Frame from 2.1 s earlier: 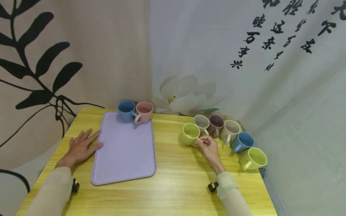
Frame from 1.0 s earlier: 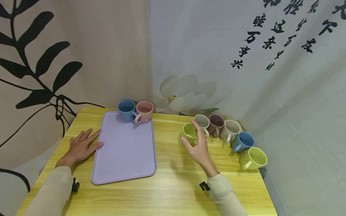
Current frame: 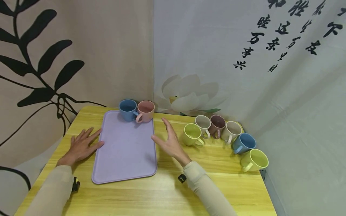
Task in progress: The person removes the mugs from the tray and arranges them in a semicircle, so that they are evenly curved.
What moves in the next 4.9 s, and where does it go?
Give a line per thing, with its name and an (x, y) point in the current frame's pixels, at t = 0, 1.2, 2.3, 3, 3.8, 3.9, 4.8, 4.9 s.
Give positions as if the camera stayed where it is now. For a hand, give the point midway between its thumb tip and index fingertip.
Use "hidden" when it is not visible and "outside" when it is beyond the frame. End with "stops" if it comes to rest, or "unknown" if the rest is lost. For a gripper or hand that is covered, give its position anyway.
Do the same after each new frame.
pink mug: (145, 111) (145, 111) (145, 111) (146, 113) (149, 113) (151, 115) (165, 132) (167, 134)
right hand: (154, 126) (146, 122) (134, 120) (145, 119) (150, 121) (152, 123) (170, 141) (172, 143)

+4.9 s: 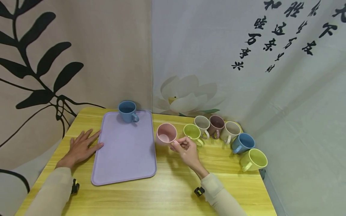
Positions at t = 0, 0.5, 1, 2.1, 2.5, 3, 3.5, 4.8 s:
pink mug: (167, 134) (178, 144) (187, 148) stops
right hand: (172, 144) (184, 150) (194, 154) (195, 152) (196, 150) (199, 142) (192, 136) (141, 123)

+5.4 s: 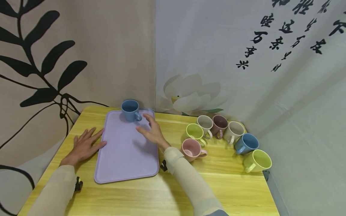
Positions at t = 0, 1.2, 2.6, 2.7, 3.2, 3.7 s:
blue mug: (131, 110) (132, 114) (143, 144) (147, 148) (171, 165) (192, 171)
right hand: (137, 121) (133, 120) (151, 148) (155, 152) (180, 166) (199, 170)

